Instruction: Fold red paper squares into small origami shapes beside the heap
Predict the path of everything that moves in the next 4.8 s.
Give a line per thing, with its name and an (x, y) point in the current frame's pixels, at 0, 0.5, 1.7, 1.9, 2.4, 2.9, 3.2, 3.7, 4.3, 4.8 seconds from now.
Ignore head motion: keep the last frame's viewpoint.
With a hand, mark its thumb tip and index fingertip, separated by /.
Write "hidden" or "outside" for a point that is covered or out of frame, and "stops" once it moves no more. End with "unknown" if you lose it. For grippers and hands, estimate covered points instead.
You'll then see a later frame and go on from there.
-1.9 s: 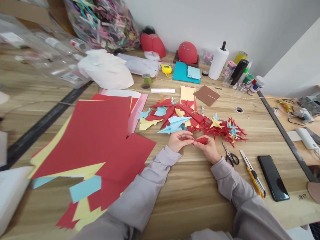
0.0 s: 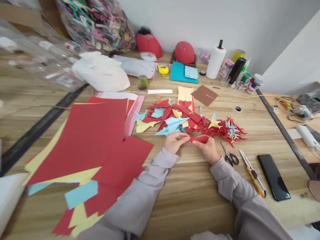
folded red origami paper: (201, 139) (199, 138) (197, 135) (198, 137) (195, 135) (195, 135) (196, 137) (197, 140) (201, 139) (200, 140)
left hand: (191, 137)/(189, 136) (185, 133)/(188, 127) (190, 137)/(187, 132) (193, 141)/(190, 134) (191, 139)/(188, 129) (190, 140)/(189, 138) (191, 141)/(189, 139) stops
right hand: (193, 142)/(195, 142) (193, 142)/(196, 144) (194, 140)/(195, 136) (193, 141)/(195, 141) (197, 137)/(197, 135) (195, 141)/(200, 131) (195, 141)/(199, 131) (192, 144)/(192, 141) stops

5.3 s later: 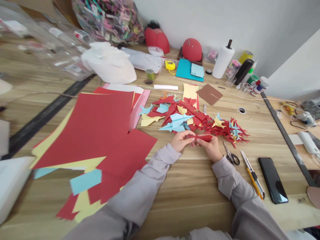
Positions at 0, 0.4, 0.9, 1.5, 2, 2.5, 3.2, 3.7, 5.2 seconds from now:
left hand: (197, 139)/(196, 137) (196, 138)/(194, 138) (197, 138)/(194, 136) (196, 137)/(195, 136) (194, 136)/(195, 135) (192, 135)/(196, 134) (193, 136)/(195, 135) (193, 136)/(195, 134) (197, 139)/(196, 137)

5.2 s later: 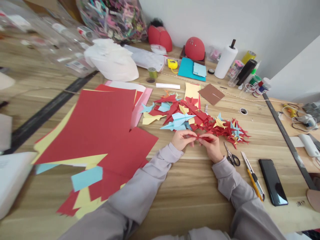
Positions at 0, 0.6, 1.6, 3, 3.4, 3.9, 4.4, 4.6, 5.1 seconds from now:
folded red origami paper: (205, 139) (205, 141) (204, 141) (199, 144) (197, 145) (197, 145) (197, 146) (197, 146) (199, 146)

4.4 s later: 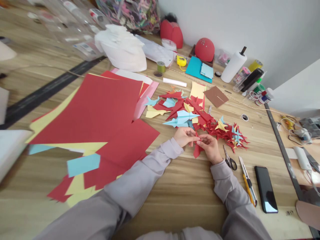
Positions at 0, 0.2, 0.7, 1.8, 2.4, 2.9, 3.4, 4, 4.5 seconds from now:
left hand: (203, 139)/(197, 137) (203, 138)/(196, 138) (199, 136)/(199, 132) (202, 138)/(198, 136) (202, 137)/(196, 140) (201, 133)/(198, 140) (200, 132)/(197, 138) stops

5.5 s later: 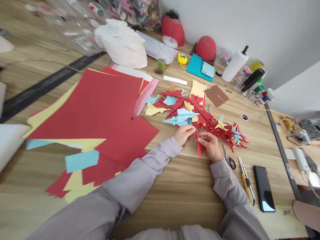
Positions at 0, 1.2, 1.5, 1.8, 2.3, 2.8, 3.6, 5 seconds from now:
folded red origami paper: (199, 145) (199, 146) (200, 146) (201, 146) (200, 144) (201, 141) (205, 135) (203, 136)
left hand: (198, 129)/(197, 134) (202, 135)/(197, 137) (202, 135)/(197, 138) (201, 133)/(197, 139) (201, 134)/(196, 137) (201, 136)/(198, 133) (202, 140)/(199, 139) (202, 141)/(196, 142)
right hand: (198, 140)/(199, 135) (198, 140)/(199, 135) (198, 140)/(199, 135) (199, 140)/(200, 134) (199, 139)/(200, 130) (202, 138)/(203, 129) (201, 139)/(201, 138) (202, 139)/(199, 139)

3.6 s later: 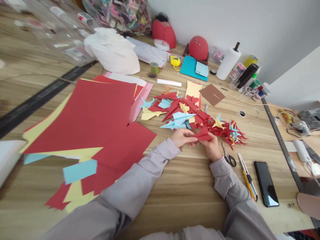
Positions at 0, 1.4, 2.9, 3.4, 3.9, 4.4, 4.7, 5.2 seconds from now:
right hand: (198, 139)/(199, 138) (200, 138)/(197, 139) (197, 137)/(198, 141) (205, 132)/(201, 138) (198, 137)/(200, 140) (202, 133)/(201, 139) (206, 131)/(204, 137) (204, 133)/(202, 135)

